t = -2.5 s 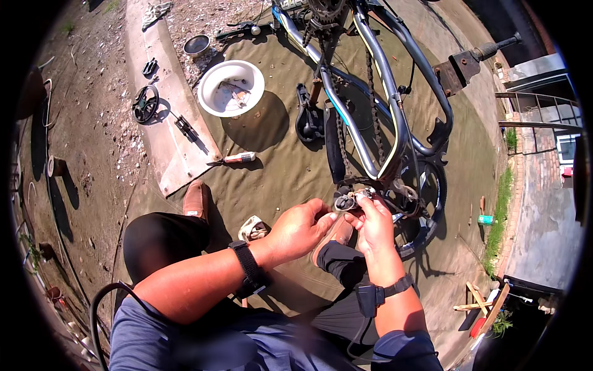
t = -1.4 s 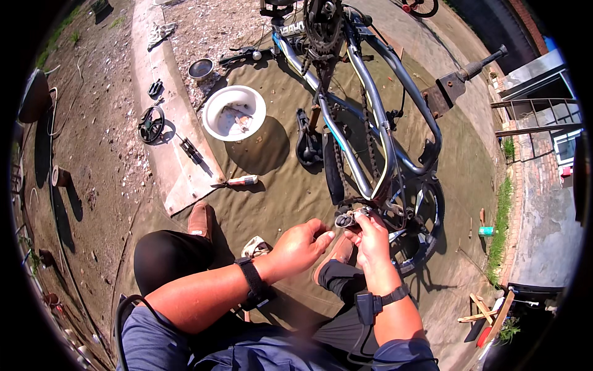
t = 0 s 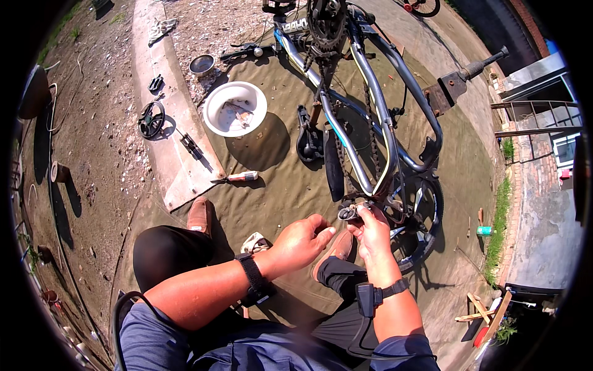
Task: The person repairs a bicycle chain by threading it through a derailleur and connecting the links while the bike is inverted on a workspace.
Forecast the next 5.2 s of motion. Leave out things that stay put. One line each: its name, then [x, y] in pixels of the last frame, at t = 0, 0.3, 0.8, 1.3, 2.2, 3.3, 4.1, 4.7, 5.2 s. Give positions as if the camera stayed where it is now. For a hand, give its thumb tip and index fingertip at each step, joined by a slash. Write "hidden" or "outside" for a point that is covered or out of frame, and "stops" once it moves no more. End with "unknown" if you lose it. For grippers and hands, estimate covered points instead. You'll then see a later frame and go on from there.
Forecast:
left hand: [331, 231]/[324, 231] [332, 232]/[324, 231] [332, 232]/[325, 231] [332, 232]/[324, 232] [334, 228]/[323, 213] [336, 233]/[332, 208] stops

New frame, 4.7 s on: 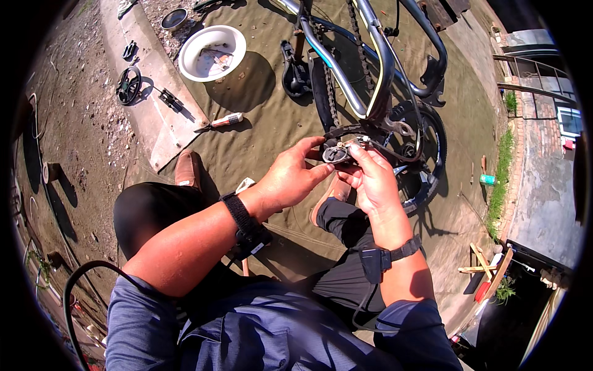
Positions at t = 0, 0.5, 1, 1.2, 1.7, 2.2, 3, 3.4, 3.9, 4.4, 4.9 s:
rear derailleur: [344, 151] [344, 151] [345, 151] [346, 151] [348, 151] [348, 151] [349, 150] [349, 150] [350, 149] [352, 149] [358, 148]

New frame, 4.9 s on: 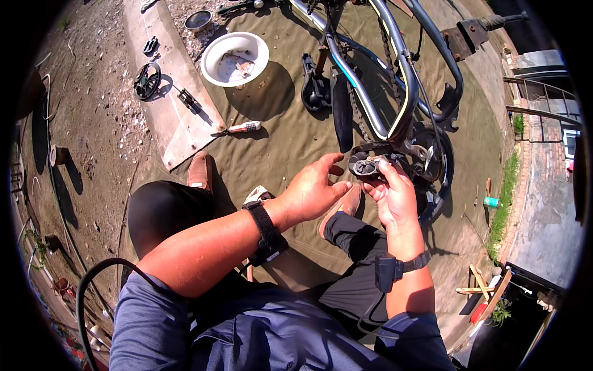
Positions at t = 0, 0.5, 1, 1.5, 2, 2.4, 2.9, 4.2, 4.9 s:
rear derailleur: [372, 165] [385, 160] [410, 154] [434, 152] [439, 155] [440, 156] [440, 154] [447, 165] [451, 172]
bicycle chain: [393, 79] [400, 81] [420, 91] [427, 79] [426, 85] [425, 84] [425, 82] [452, 92] [466, 100]
left hand: [348, 185]/[338, 156] [349, 184]/[337, 156] [345, 183]/[335, 157] [336, 182]/[329, 157] [335, 181]/[325, 156] [336, 180]/[326, 155] [334, 178]/[326, 153] [332, 147]/[322, 127] [326, 127]/[322, 114]
right hand: [385, 161]/[375, 159] [398, 161]/[391, 156] [421, 157]/[417, 154] [436, 158]/[438, 149] [434, 164]/[449, 150] [436, 166]/[452, 150] [436, 166]/[452, 151] [436, 183]/[462, 168] [440, 194]/[467, 178]

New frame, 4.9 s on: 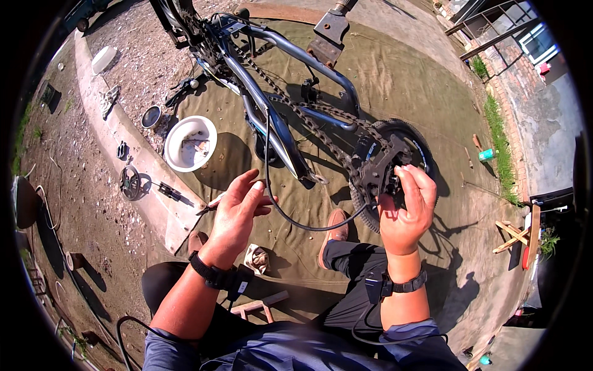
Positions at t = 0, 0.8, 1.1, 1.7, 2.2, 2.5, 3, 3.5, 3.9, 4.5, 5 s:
rear derailleur: [385, 170] [387, 171] [387, 170] [387, 171] [391, 171] [400, 170] [418, 171] [413, 174] [409, 174] [402, 171] [397, 169]
bicycle chain: [310, 119] [300, 113] [298, 110] [299, 110] [304, 104] [312, 97] [335, 89] [326, 96] [324, 98] [357, 125] [384, 143]
left hand: [256, 185]/[256, 172] [261, 185]/[259, 173] [262, 185]/[259, 173] [262, 184]/[259, 173] [263, 185]/[259, 172] [262, 185]/[258, 173] [261, 185]/[257, 172] [265, 187]/[260, 175] [266, 190]/[260, 177] [313, 139]/[320, 121] [367, 141]/[369, 132]
right hand: [387, 194]/[400, 168] [383, 192]/[401, 170] [382, 192]/[402, 170] [386, 194]/[403, 170] [389, 186]/[405, 167] [401, 179]/[406, 170] [427, 172]/[428, 165] [421, 173]/[415, 173] [417, 176]/[415, 168] [402, 176]/[407, 165] [394, 174]/[400, 168]

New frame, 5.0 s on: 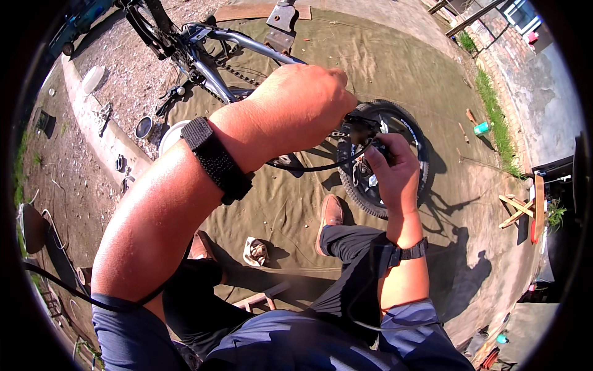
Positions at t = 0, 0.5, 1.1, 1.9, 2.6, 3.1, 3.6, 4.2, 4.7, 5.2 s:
rear derailleur: [371, 144] [363, 134] [344, 129] [357, 124] [376, 139] [373, 147] [366, 146] [364, 143] [366, 140] [364, 130]
bicycle chain: [350, 119] [345, 100] [299, 62] [285, 107] [288, 115] [288, 119] [282, 118] [284, 111] [278, 112] [248, 103]
left hand: [329, 117]/[330, 109] [327, 92]/[325, 82] [258, 35]/[259, 22] [255, 90]/[251, 82] [212, 97]/[214, 101] [212, 83]/[214, 86] [210, 76]/[212, 80] [220, 90]/[223, 95] [211, 97]/[210, 101] [194, 39]/[198, 33]
right hand: [367, 149]/[373, 142] [358, 139]/[362, 136] [349, 130]/[351, 115] [360, 127]/[361, 116] [383, 134]/[382, 126] [382, 140]/[382, 132] [374, 138]/[372, 130] [373, 134]/[371, 127] [377, 132]/[375, 126] [367, 138]/[367, 129]

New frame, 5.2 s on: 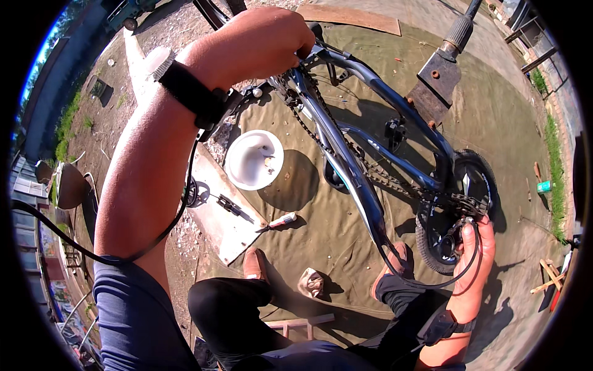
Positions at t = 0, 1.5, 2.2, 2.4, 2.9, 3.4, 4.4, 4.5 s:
rear derailleur: [466, 215] [461, 211] [460, 211] [463, 215] [463, 230] [461, 235] stops
bicycle chain: [361, 165] [367, 160] [369, 158] [374, 155] [374, 142] [377, 165] [377, 170] [378, 170]
left hand: [294, 55]/[299, 47] [249, 18]/[260, 11] [232, 6]/[239, 0] [239, 28]/[239, 18] [287, 142]/[285, 143] [310, 124]/[307, 131] [305, 128]/[303, 132] [308, 131]/[305, 132]
right hand: [467, 226]/[468, 212] [460, 222]/[462, 209] [458, 225]/[460, 213] [462, 227]/[466, 213] [464, 240]/[475, 217] [464, 245]/[469, 224] stops

